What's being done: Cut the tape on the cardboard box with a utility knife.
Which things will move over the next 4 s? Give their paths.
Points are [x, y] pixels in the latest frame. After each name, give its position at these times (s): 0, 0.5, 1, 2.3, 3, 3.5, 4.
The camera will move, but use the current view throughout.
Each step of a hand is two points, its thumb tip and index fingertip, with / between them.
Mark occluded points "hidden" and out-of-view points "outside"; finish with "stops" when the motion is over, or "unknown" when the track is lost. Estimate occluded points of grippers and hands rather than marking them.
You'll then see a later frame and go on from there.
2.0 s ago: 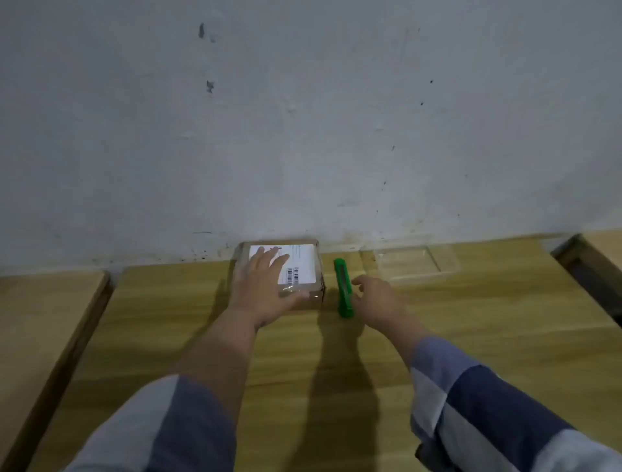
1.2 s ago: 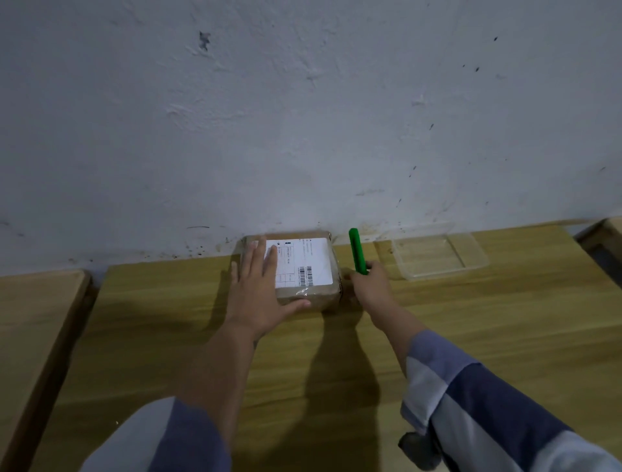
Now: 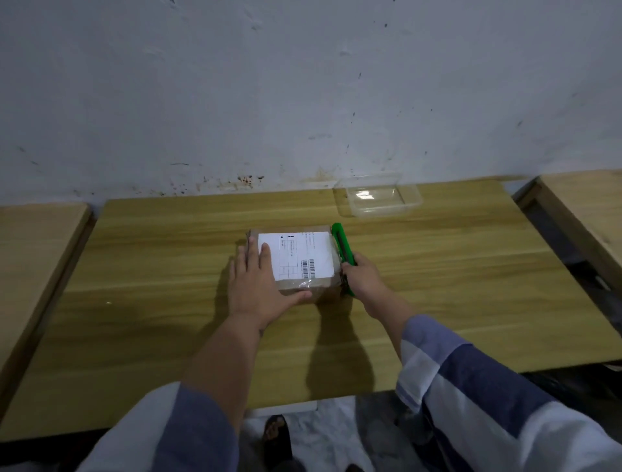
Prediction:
cardboard box with white label: [294, 263] [294, 261] [294, 260] [294, 262] [295, 265] [292, 250] [289, 253]
green utility knife: [345, 252] [367, 261] [351, 251] [365, 285] [351, 279] [334, 221] [335, 240]
left hand: [312, 290]/[262, 238] [327, 292]/[303, 233] [323, 287]/[302, 233] [329, 292]/[303, 235] [311, 249]/[309, 216] [295, 243]/[267, 211] [300, 254]/[277, 222]
right hand: [346, 265]/[337, 258] [365, 276]/[364, 253] [354, 256]/[353, 237] [371, 294]/[367, 265] [326, 278]/[337, 291] [322, 231]/[327, 234] [337, 239]/[332, 240]

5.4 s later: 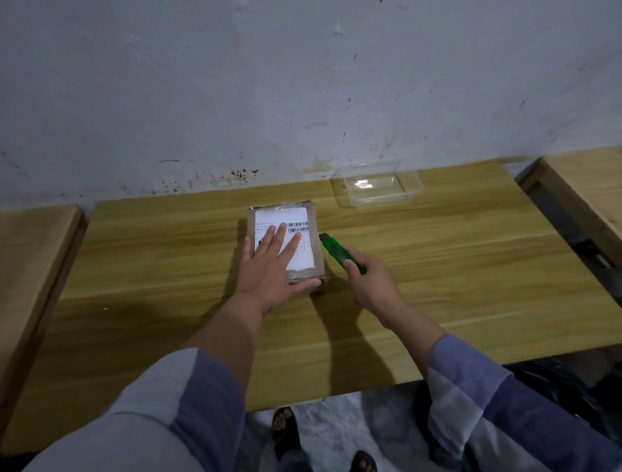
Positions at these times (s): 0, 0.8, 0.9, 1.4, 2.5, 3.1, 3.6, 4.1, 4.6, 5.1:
green utility knife: [342, 255] [360, 263] [352, 249] [336, 232] [353, 265] [314, 264] [294, 270] [348, 261] [370, 256] [338, 221]
left hand: [320, 279]/[299, 228] [322, 281]/[299, 229] [323, 282]/[299, 230] [320, 280]/[297, 227] [325, 277]/[297, 226] [283, 287]/[265, 239] [283, 287]/[265, 239] [283, 286]/[265, 238] [298, 254]/[275, 223] [295, 235]/[281, 204]
right hand: [347, 258]/[342, 240] [373, 266]/[364, 250] [362, 253]/[356, 237] [341, 235]/[339, 219] [363, 273]/[358, 261] [326, 266]/[315, 251] [312, 268]/[294, 254] [373, 262]/[352, 251] [375, 266]/[376, 242] [327, 224]/[334, 222]

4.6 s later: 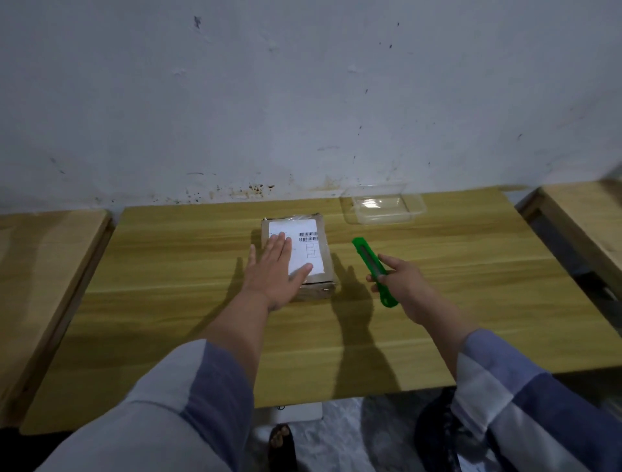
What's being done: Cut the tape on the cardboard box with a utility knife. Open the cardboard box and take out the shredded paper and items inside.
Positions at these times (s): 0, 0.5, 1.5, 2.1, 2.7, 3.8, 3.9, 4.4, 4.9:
cardboard box with white label: [296, 254] [296, 255] [294, 259] [300, 288] [303, 294] [308, 301] [311, 301] [307, 278] [305, 276]
green utility knife: [374, 271] [342, 229] [333, 233] stops
left hand: [308, 262]/[288, 233] [306, 244]/[294, 216] [278, 268]/[247, 245] [278, 281]/[248, 263] [300, 329]/[261, 288] [276, 308]/[261, 286] [274, 295]/[258, 272] [267, 224]/[262, 203] [272, 222]/[252, 195]
right hand: [379, 277]/[380, 255] [335, 238]/[342, 237] [312, 217]/[310, 219] [342, 282]/[344, 280] [323, 326]/[320, 293] [345, 306]/[351, 267] [357, 288]/[361, 255] [347, 213]/[349, 185] [332, 231]/[353, 202]

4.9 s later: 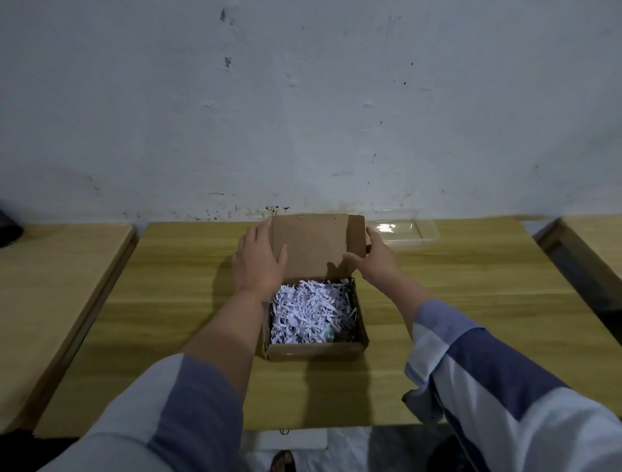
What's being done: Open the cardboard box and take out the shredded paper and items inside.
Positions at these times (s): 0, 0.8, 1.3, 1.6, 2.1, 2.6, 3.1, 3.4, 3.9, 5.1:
bunch of white shredded paper: [311, 312] [312, 303] [313, 313] [315, 316] [315, 311] [346, 265] [471, 292] [468, 329] [461, 313] [448, 315]
left hand: [285, 242]/[267, 216] [305, 333]/[301, 282] [294, 341]/[305, 288] [296, 339]/[307, 291] [298, 328]/[309, 284] [341, 289]/[353, 236] [494, 317]/[494, 271] [471, 333]/[491, 298] [486, 316]/[486, 279] [483, 328]/[484, 319]
right hand: [343, 254]/[365, 227] [318, 324]/[323, 283] [315, 336]/[320, 289] [317, 332]/[317, 285] [313, 322]/[314, 294] [367, 284]/[355, 253] [525, 312]/[507, 277] [510, 350]/[501, 313] [506, 331]/[503, 299] [519, 334]/[519, 330]

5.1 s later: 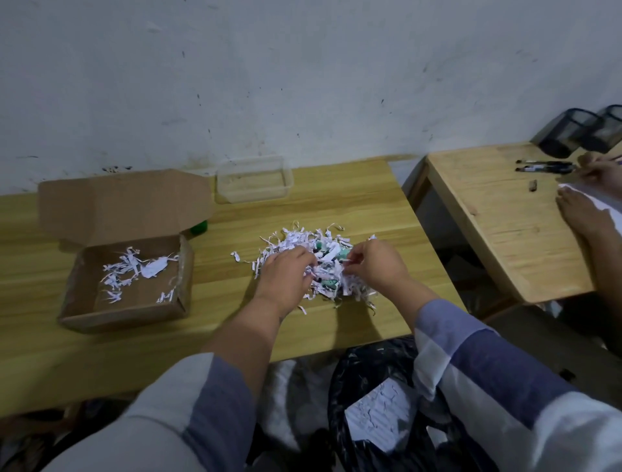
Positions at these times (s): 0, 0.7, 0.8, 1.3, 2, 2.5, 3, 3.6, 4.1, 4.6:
bunch of white shredded paper: [313, 263] [302, 265] [301, 264] [310, 266] [309, 264] [300, 264] [301, 266] [295, 266] [296, 268] [309, 267]
mint green stapler: [340, 254] [323, 248] [323, 246] [349, 190] [350, 199] [358, 208] stops
mint green stapler: [328, 283] [328, 283] [328, 283] [328, 283] [328, 283] [304, 260] [326, 244] [320, 251] [324, 255] [355, 186]
left hand: [312, 271]/[316, 262] [323, 267]/[300, 243] [320, 270]/[298, 247] [320, 276]/[305, 251] [314, 274]/[304, 246] [302, 280]/[291, 254] [306, 283]/[294, 256] [332, 268]/[317, 256] [330, 273]/[317, 247] [338, 267]/[314, 235]
right hand: [344, 272]/[347, 268] [325, 255]/[326, 245] [327, 254]/[328, 244] [342, 190]/[353, 184] [338, 208]/[342, 200] [304, 269]/[308, 254] [318, 257]/[324, 238] [312, 250]/[319, 236] [320, 249]/[320, 242] [353, 170]/[362, 163]

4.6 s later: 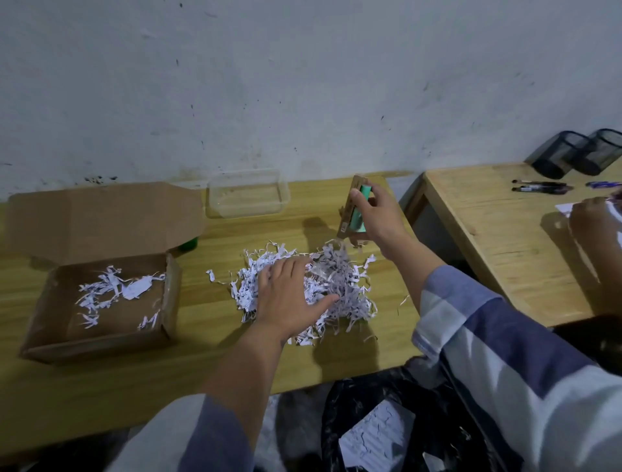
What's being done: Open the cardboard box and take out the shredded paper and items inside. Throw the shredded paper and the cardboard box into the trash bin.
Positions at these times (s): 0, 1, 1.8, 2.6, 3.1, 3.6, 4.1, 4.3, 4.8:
bunch of white shredded paper: [306, 290] [304, 300] [306, 303] [351, 284] [462, 367] [489, 462] [399, 456] [394, 455] [394, 455]
mint green stapler: [357, 206] [328, 223] stops
left hand: [337, 291]/[312, 255] [304, 253]/[299, 240] [294, 327]/[267, 267] [339, 289]/[346, 245] [449, 373]/[457, 323] outside/[467, 428] [401, 466]/[377, 439] [400, 455]/[370, 426] [415, 462]/[400, 443]
right hand: [355, 189]/[363, 181] [322, 247]/[318, 243] [335, 305]/[348, 260] [354, 272]/[351, 250] [471, 359]/[465, 330] [497, 458]/[479, 432] [402, 453]/[400, 435] [393, 442]/[387, 423] [432, 451]/[421, 440]

